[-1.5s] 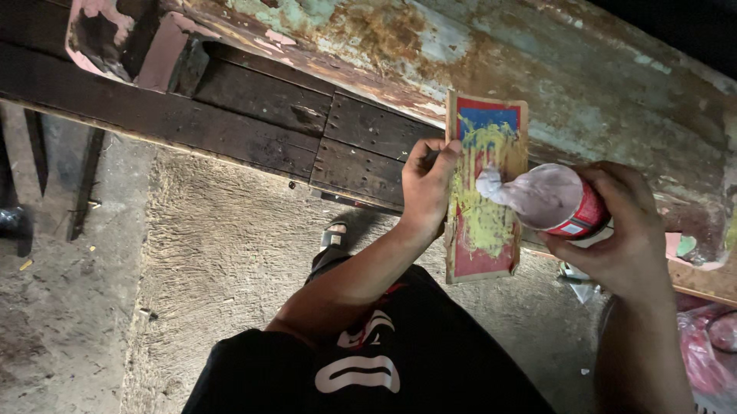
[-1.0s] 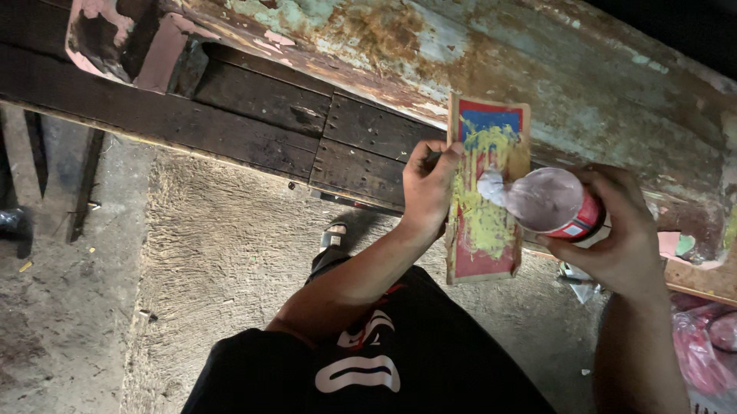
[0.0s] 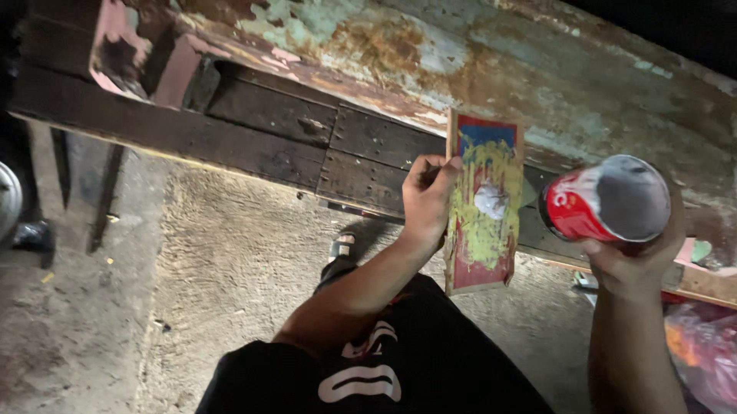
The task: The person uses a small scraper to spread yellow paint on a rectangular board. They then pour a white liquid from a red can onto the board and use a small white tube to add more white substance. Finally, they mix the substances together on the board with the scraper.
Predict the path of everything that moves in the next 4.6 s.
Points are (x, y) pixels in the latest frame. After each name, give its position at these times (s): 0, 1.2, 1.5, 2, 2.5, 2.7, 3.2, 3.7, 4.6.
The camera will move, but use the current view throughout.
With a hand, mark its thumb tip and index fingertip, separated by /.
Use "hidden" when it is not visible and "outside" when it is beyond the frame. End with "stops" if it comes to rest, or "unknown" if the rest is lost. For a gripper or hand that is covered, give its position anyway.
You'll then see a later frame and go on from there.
paint-smeared rectangular board: (485, 201) (438, 185) (413, 184) (362, 185) (365, 168) (374, 166) (376, 163) (381, 168) (381, 168)
red can: (606, 200) (523, 190) (489, 191) (419, 196) (407, 197) (406, 198) (403, 195) (400, 194) (401, 200)
small red and yellow scraper: hidden (476, 217) (476, 217) (476, 217) (476, 217) (476, 217) (476, 217) (468, 220) (423, 171)
left hand: (454, 162)/(450, 169) (397, 153)/(399, 158) (377, 159)/(378, 163) (328, 173)/(330, 176) (339, 160)/(334, 159) (344, 159)/(340, 153) (340, 169)/(330, 152) (391, 222)/(385, 212) (400, 214)/(383, 195)
right hand: (587, 239)/(643, 168) (506, 218)/(552, 173) (473, 210)/(516, 174) (408, 203)/(437, 186) (395, 205)/(428, 189) (393, 205)/(427, 190) (393, 214)/(429, 192) (460, 232)/(473, 228) (427, 181)/(429, 173)

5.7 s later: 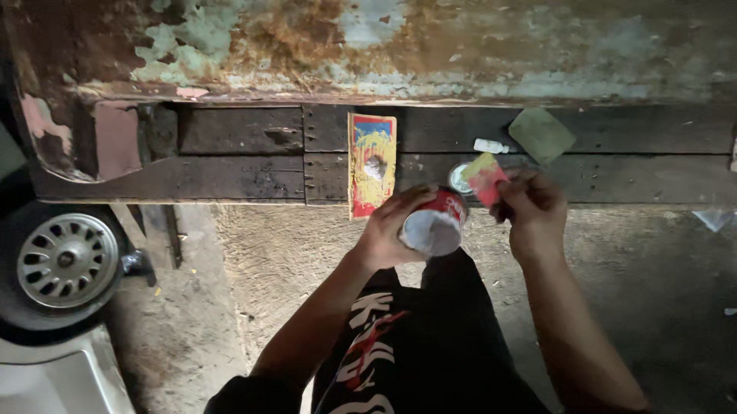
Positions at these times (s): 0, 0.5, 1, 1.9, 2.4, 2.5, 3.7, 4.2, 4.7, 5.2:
red can: (434, 224) (425, 237) (423, 228) (428, 213) (431, 219) (431, 219) (438, 217) (442, 189) (433, 159) (410, 159)
small red and yellow scraper: (485, 178) (466, 212) (451, 214) (476, 215) (456, 205) (454, 207) (453, 209) (491, 175) (482, 171) (463, 170)
left hand: (434, 252)/(430, 195) (420, 270)/(416, 206) (424, 254)/(412, 194) (439, 233)/(414, 174) (437, 239)/(424, 179) (438, 238)/(423, 178) (443, 234)/(431, 174) (457, 207)/(431, 158) (449, 178)/(414, 145) (396, 191)/(369, 164)
right hand: (504, 188)/(511, 188) (488, 206)/(486, 194) (479, 203)/(475, 189) (501, 209)/(506, 201) (493, 199)/(498, 186) (493, 199)/(497, 189) (489, 199)/(492, 196) (521, 176)/(522, 162) (506, 178)/(510, 168) (490, 176)/(495, 168)

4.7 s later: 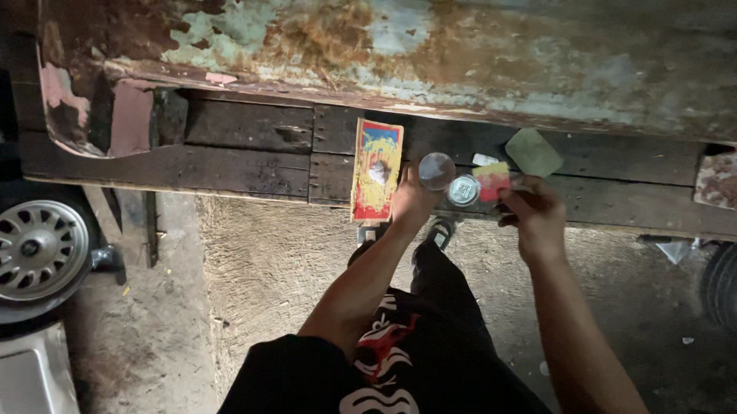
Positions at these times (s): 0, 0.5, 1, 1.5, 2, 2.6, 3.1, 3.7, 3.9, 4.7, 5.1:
paint-smeared rectangular board: (377, 170) (377, 170) (371, 167) (363, 191) (389, 206) (423, 210) (430, 208) (423, 214) (422, 212) (424, 220) (412, 203)
red can: (436, 171) (418, 178) stops
small red and yellow scraper: (492, 182) (479, 179) (449, 184) (426, 182) (428, 186) (444, 190) (509, 176) (483, 197) (480, 200) (481, 203) (533, 188)
left hand: (445, 192)/(415, 159) (395, 201)/(371, 173) (357, 205)/(344, 200) (347, 221)/(344, 227) (352, 255)/(360, 183) (380, 262)/(388, 194) (386, 259)/(395, 194) (379, 259)/(411, 197) (382, 258)/(409, 195) (375, 268)/(399, 210) (373, 260)/(393, 186)
right hand: (505, 193)/(508, 185) (490, 191)/(495, 184) (461, 195)/(465, 188) (442, 193)/(445, 188) (451, 196)/(458, 193) (466, 205)/(462, 204) (532, 194)/(540, 191) (503, 209)/(511, 208) (494, 212)/(501, 219) (493, 216)/(501, 226) (550, 208)/(556, 212)

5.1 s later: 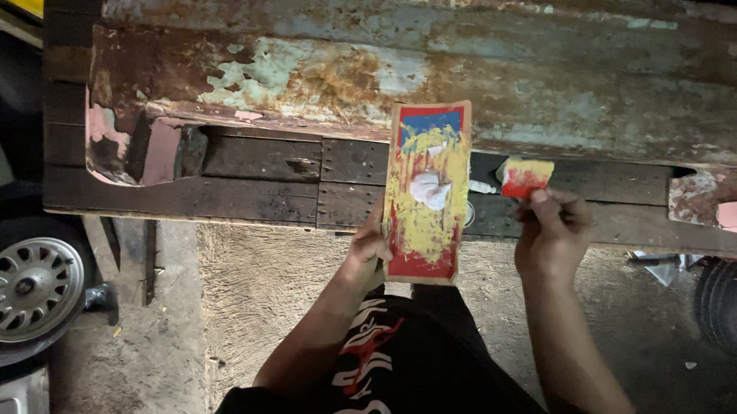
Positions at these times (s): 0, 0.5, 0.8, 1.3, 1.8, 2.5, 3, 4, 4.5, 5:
paint-smeared rectangular board: (427, 192) (443, 201) (419, 191) (375, 209) (360, 193) stops
round metal can lid: (469, 214) (469, 214) (469, 214) (469, 214) (469, 214) (469, 214) (448, 214) (444, 218) (444, 215) (433, 173)
small red and yellow scraper: (526, 178) (481, 190) (474, 197) (489, 206) (477, 208) (476, 200) stops
left hand: (390, 253)/(405, 185) (402, 262)/(420, 193) (392, 251)/(403, 204) (354, 237)/(356, 202) (346, 222)/(332, 193) (407, 228)/(397, 207) (411, 226)/(393, 193) (423, 243)/(414, 216) (410, 229)/(398, 209) (386, 185)/(388, 175)
right hand: (542, 195)/(547, 198) (498, 206)/(505, 212) (492, 211)/(495, 219) (497, 216)/(502, 219) (488, 212)/(487, 209) (456, 219)/(475, 205) (439, 232)/(455, 197) (453, 219)/(448, 215) (462, 220)/(458, 219) (435, 196)/(438, 191)

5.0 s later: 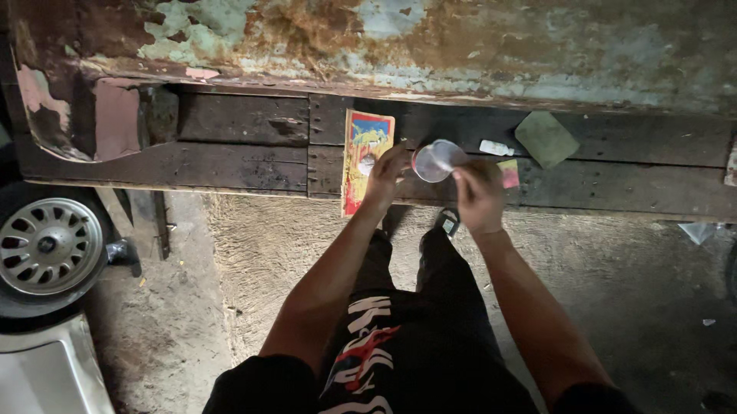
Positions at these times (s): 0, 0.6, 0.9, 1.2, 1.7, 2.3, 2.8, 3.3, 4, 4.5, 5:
round metal can lid: (448, 155) (432, 158) (428, 156) (428, 158) (431, 160) (436, 168) (437, 169) (457, 171) stops
small red and yellow scraper: (508, 174) (508, 174) (508, 174) (508, 174) (508, 174) (508, 174) (508, 174) (536, 184) (527, 182) stops
small white tube: (495, 148) (495, 148) (495, 148) (495, 148) (495, 148) (495, 148) (495, 148) (495, 148) (519, 158) (526, 198) (510, 281)
tiny white tube cap: (510, 152) (510, 152) (510, 152) (510, 152) (510, 152) (510, 152) (510, 152) (510, 152) hidden hidden (539, 282)
left hand: (401, 157)/(405, 145) (415, 165)/(413, 141) (421, 172)/(429, 146) (422, 176)/(428, 147) (421, 181)/(428, 153) (423, 182)/(429, 152) (424, 182)/(428, 150) (495, 190)/(499, 173) (496, 164)/(504, 154) (524, 210)/(527, 188) (515, 269)/(519, 254)
right hand: (456, 175)/(458, 170) (433, 186)/(434, 172) (436, 170)/(449, 145) (435, 173)/(439, 147) (430, 183)/(440, 154) (432, 191)/(442, 145) (435, 198)/(442, 146) (540, 185)/(541, 190) (522, 163)/(526, 149) (544, 194)/(538, 190) (547, 295)/(541, 278)

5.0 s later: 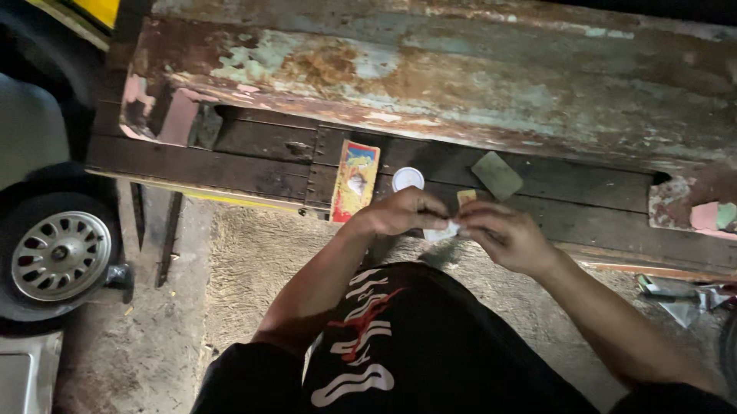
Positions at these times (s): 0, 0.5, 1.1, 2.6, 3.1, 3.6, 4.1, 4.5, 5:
paint-smeared rectangular board: (355, 182) (355, 182) (355, 182) (361, 182) (366, 187) (365, 197) (391, 192) (423, 191) (489, 195)
small white tube: (440, 232) (435, 233) (421, 219) (433, 220) (420, 224) (417, 220) (456, 217) (527, 215) (570, 204)
tiny white tube cap: (456, 223) (454, 227) hidden (431, 180) (431, 180) (431, 180) hidden hidden hidden
left hand: (445, 227)/(450, 222) (431, 234)/(434, 227) (410, 203)/(415, 195) (341, 191)/(338, 185) (351, 193)/(349, 188) (345, 201)/(350, 198) (364, 196)/(376, 181) (390, 193)/(417, 167) (450, 184)/(484, 166)
right hand: (462, 233)/(457, 221) (449, 238)/(443, 226) (468, 194)/(468, 182) (416, 208)/(419, 199) (400, 209)/(399, 205) (399, 202)/(402, 198) (418, 197)/(420, 184) (486, 198)/(482, 193) (551, 188)/(556, 183)

